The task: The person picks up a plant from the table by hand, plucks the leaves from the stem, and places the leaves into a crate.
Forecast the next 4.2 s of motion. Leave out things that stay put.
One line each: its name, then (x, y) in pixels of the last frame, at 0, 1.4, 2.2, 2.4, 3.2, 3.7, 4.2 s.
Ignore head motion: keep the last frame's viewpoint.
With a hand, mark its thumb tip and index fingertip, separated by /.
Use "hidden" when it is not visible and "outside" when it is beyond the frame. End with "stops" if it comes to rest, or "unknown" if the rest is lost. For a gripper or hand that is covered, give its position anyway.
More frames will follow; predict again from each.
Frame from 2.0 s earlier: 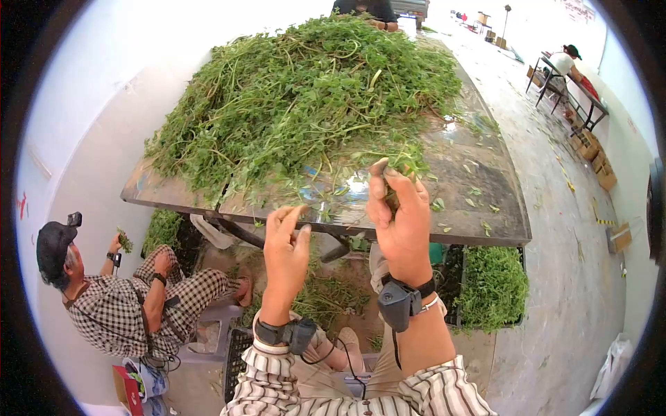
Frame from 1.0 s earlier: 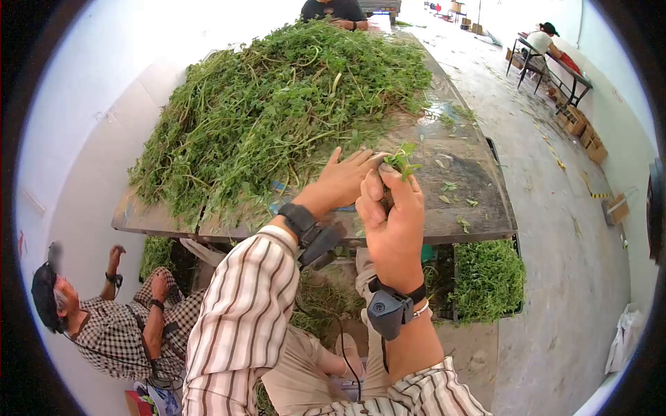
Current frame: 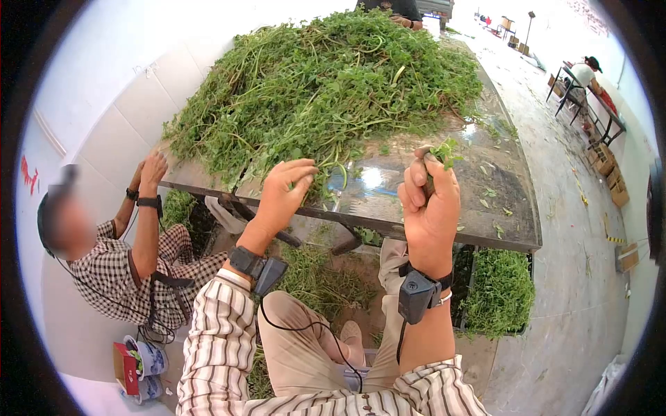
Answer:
bunch of plucked green leaves: (441, 157) (411, 157) (397, 165) (387, 168) (394, 166) (409, 162) (413, 163)
curved pale green plant stem: hidden (255, 119) (253, 151) (269, 161) (275, 197) (300, 241) (313, 243)
slender leafy sprig: hidden hidden hidden hidden (345, 164) (337, 146) (343, 147)
left hand: (311, 179)/(317, 173) (253, 123)/(253, 125) (250, 151)/(252, 151) (266, 159)/(267, 160) (269, 193)/(271, 192) (288, 236)/(290, 231) (310, 248)/(308, 245)
right hand: (435, 158)/(424, 155) (405, 157)/(396, 152) (385, 160)/(374, 164) (369, 168)/(360, 168) (371, 164)/(369, 161) (394, 155)/(387, 153) (398, 157)/(393, 156)

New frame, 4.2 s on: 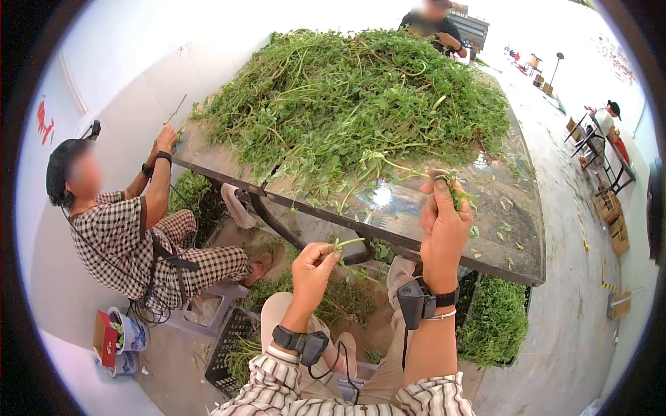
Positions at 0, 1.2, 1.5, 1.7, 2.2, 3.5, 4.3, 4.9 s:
bunch of plucked green leaves: (454, 190) (398, 193) (374, 202) (367, 206) (373, 206) (370, 209) (445, 204) (456, 200)
slender leafy sprig: (393, 164) (339, 192) (323, 209) (333, 209) (335, 212) (337, 230) hidden hidden
left hand: (335, 254)/(334, 251) (236, 296)/(236, 288) (298, 237)/(296, 222) (335, 227)/(323, 198) (316, 228)/(316, 215) (318, 206)/(327, 209) (377, 179)/(382, 162) (397, 168)/(399, 147)
right hand: (442, 182)/(436, 181) (383, 189)/(376, 184) (360, 197)/(352, 202) (352, 206)/(348, 207) (358, 207)/(355, 213) (357, 208)/(357, 198) (450, 184)/(441, 185) (460, 185)/(453, 191)

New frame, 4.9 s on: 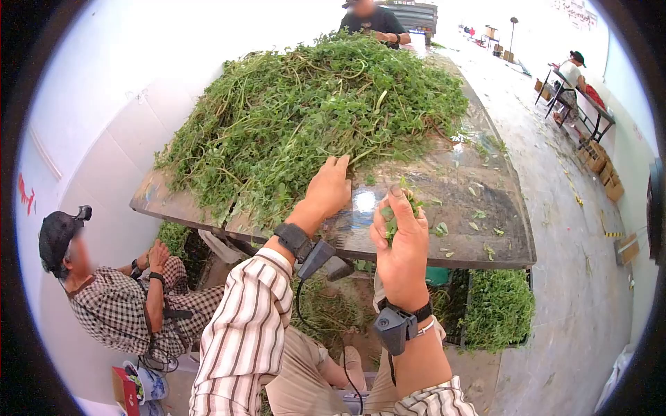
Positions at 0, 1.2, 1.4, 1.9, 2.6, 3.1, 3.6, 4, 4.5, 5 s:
bunch of plucked green leaves: (400, 210) (371, 222) (370, 230) (373, 210) (343, 227) (331, 222) (299, 247) (295, 247) (338, 229) (404, 223)
thick-stemmed green plant: hidden (258, 144) (264, 149) (300, 189) (305, 219) (261, 213) (272, 217) (244, 220) (250, 235) (233, 289)
left hand: (346, 181)/(345, 159) (262, 147)/(263, 150) (267, 153)/(271, 157) (287, 212)/(294, 204) (285, 239)/(286, 230) (263, 236)/(270, 230) (273, 240)/(281, 229) (255, 234)/(269, 231) (251, 248)/(256, 248) (228, 295)/(238, 297)
right hand: (401, 192)/(395, 200) (375, 194)/(368, 210) (377, 194)/(366, 211) (342, 207)/(343, 192) (320, 224)/(324, 221) (314, 220)/(310, 225) (277, 257)/(277, 245) (280, 251)/(282, 243) (329, 217)/(325, 216) (406, 211)/(395, 204)

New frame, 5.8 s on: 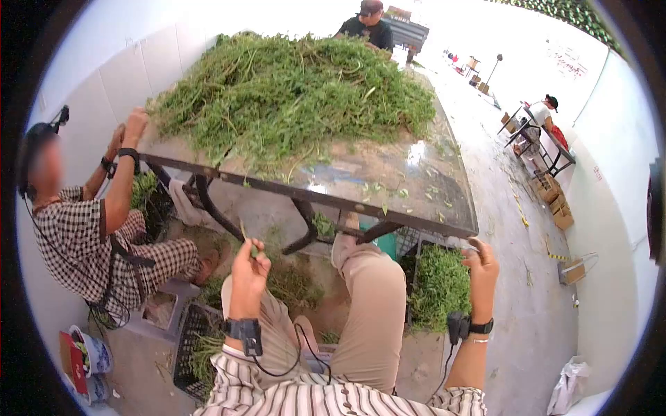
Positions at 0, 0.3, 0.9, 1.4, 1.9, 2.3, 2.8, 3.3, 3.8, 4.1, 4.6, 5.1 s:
bushy branching green plant: hidden hidden hidden hidden hidden hidden (302, 72) (285, 104) (304, 121) (325, 130) (335, 138) (292, 138)
left hand: (246, 240)/(253, 242) (258, 246)/(264, 246) (278, 230)/(279, 222) (309, 166)/(309, 159) (318, 148)/(305, 148) (305, 136)/(294, 143) (278, 77)/(276, 91) (273, 127)/(274, 137) (287, 143)/(293, 153) (304, 165)/(308, 175) (309, 174)/(310, 171) (301, 146)/(305, 162)
right hand: (466, 257)/(468, 244) (324, 269)/(313, 245) (370, 153)/(363, 149) (372, 153)/(365, 150) (372, 155)/(364, 150) (368, 157)/(360, 153) (360, 153)/(354, 150) (360, 149)/(353, 145) (344, 148)/(334, 147) (324, 155)/(317, 156) (326, 156)/(318, 156) (297, 179)/(293, 180)

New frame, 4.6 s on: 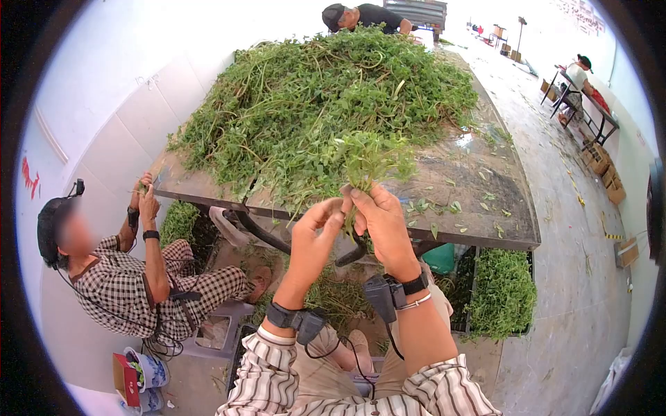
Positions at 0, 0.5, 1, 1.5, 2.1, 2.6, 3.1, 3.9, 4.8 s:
bushy branching green plant: (364, 164) (312, 174) (304, 179) (260, 230) hidden hidden hidden hidden hidden
long thin stem with few leaves: hidden hidden hidden hidden hidden hidden hidden (307, 161) (324, 235)
left hand: (340, 213)/(342, 206) (323, 185)/(332, 201) (307, 186)/(309, 209) (263, 238)/(267, 231) (245, 350)/(235, 343) (273, 264)/(273, 253) (305, 159)/(300, 138) (291, 158)/(294, 158) (308, 258)/(312, 259)
right hand: (355, 192)/(347, 191) (326, 221)/(323, 221) (323, 229)/(321, 227) (326, 226)/(330, 225) (331, 222)/(334, 220) (345, 211)/(343, 204) (360, 200)/(360, 182) (353, 209)/(353, 182) (349, 210)/(344, 199)

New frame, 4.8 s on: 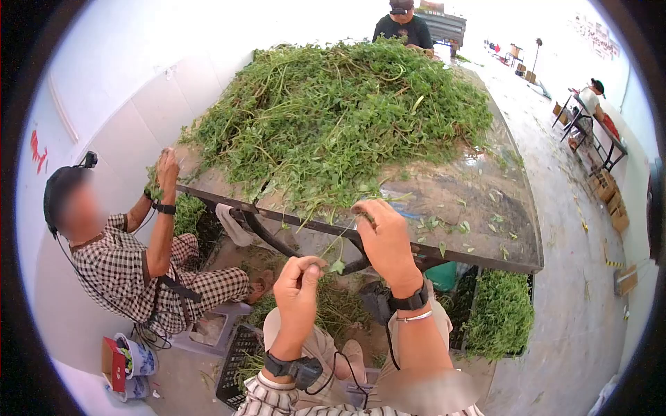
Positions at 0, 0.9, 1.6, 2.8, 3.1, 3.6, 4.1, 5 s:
long thin stem with few leaves: (335, 243) (325, 240) (331, 259) hidden hidden hidden hidden hidden
small green sprig: hidden hidden hidden (376, 190) (374, 184) (343, 238) (309, 211) (320, 211)
left hand: (317, 265)/(321, 266) (287, 274)/(292, 274) (323, 280)/(321, 271) (367, 201)/(371, 192) (360, 197)/(363, 186) (328, 258)/(331, 245) (301, 231)/(300, 216) (308, 223)/(306, 214)
right hand: (362, 221)/(358, 209) (364, 210)/(365, 212) (357, 226)/(356, 212) (405, 198)/(399, 191) (405, 196)/(399, 190) (399, 199)/(393, 191) (391, 200)/(387, 193) (386, 202)/(383, 196)

